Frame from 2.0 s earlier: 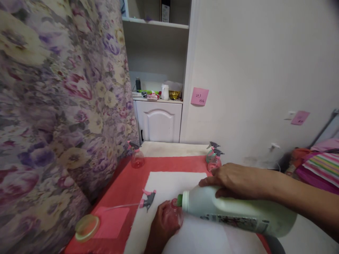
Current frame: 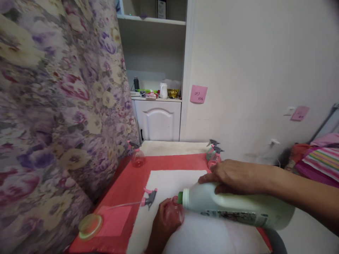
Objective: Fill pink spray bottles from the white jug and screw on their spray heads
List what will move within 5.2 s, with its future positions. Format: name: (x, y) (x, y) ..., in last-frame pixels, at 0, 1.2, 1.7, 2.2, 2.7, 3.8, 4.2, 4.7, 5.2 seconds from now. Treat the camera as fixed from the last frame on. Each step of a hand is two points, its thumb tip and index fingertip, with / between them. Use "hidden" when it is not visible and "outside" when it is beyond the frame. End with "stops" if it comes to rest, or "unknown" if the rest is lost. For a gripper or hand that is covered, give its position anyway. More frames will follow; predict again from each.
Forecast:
white jug with green spout: (238, 205) (217, 188) (191, 173) stops
grey and pink spray head with tube: (150, 198) (150, 198) (150, 198) (150, 198) (150, 198) (151, 190) (157, 170) (163, 172) (167, 176)
left hand: (177, 219)/(170, 201) (177, 218)/(169, 200) (178, 214)/(170, 200) (178, 221)/(171, 200) (177, 223)/(169, 199) (147, 194)/(150, 190) (161, 180)/(159, 174) (168, 178)/(163, 172) (171, 187)/(167, 179)
right hand: (218, 190)/(202, 185) (219, 175)/(213, 161) (196, 179)/(202, 166) (201, 208)/(202, 197) (176, 222)/(180, 199) stops

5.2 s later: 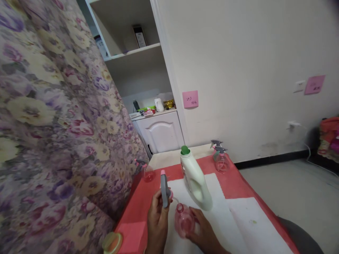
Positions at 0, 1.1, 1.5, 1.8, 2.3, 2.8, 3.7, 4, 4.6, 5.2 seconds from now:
grey and pink spray head with tube: (165, 190) (179, 199) stops
left hand: (168, 200)/(166, 193) (181, 211)/(181, 202) (183, 209)/(181, 203) (184, 208)/(181, 208) (182, 211)/(179, 207) (178, 201)/(179, 202) (180, 199)/(180, 202) (179, 199)/(179, 207) stops
right hand: (189, 234)/(188, 210) (187, 234)/(189, 210) (187, 235)/(189, 209) (190, 227)/(190, 207) (182, 211)/(179, 210) (180, 210)/(179, 211) (180, 209)/(181, 208) (179, 209)/(179, 206) stops

